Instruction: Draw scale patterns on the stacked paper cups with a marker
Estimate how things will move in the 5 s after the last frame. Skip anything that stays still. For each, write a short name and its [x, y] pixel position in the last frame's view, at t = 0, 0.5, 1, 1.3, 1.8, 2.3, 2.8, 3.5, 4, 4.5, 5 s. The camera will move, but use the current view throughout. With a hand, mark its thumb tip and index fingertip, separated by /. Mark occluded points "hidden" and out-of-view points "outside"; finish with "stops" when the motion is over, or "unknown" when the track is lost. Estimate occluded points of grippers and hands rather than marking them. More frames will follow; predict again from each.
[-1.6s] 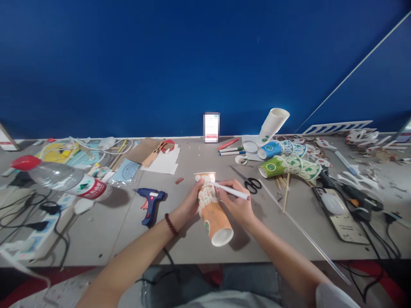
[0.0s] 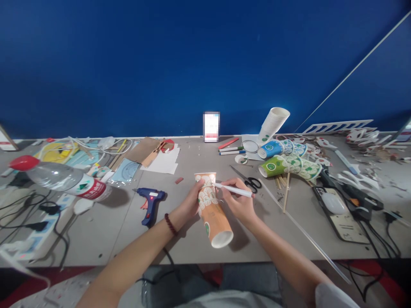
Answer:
orange stacked paper cups: [212, 210] [212, 211] [212, 211] [212, 210] [213, 210] [209, 207] [207, 204] [211, 204] stops
left hand: [205, 179]/[214, 187] [205, 179]/[215, 187] [204, 179]/[214, 188] [204, 178]/[213, 187] [204, 179]/[214, 187] [198, 175]/[214, 186] [201, 175]/[217, 185] [213, 187]/[218, 185] stops

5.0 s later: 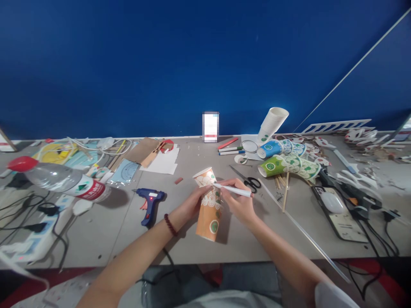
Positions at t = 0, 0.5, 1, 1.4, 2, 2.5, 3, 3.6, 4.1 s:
white marker with red tip: [232, 190] [232, 189] [234, 189] [236, 188] [236, 189] [237, 188] [236, 188] [237, 188] [240, 187]

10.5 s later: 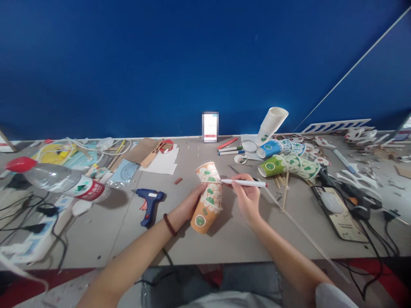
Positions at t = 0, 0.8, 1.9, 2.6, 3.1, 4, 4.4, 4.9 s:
left hand: [207, 183]/[216, 186] [211, 190]/[218, 186] [212, 195]/[216, 185] stops

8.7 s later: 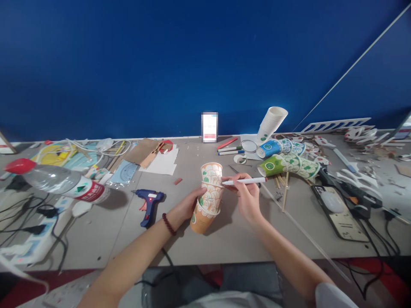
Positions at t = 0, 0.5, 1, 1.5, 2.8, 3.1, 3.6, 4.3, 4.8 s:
left hand: [207, 189]/[217, 187] [207, 189]/[217, 187] [207, 188]/[217, 186] [206, 189]/[217, 186] [204, 186]/[216, 191] [201, 182]/[218, 189] [206, 189]/[218, 191] stops

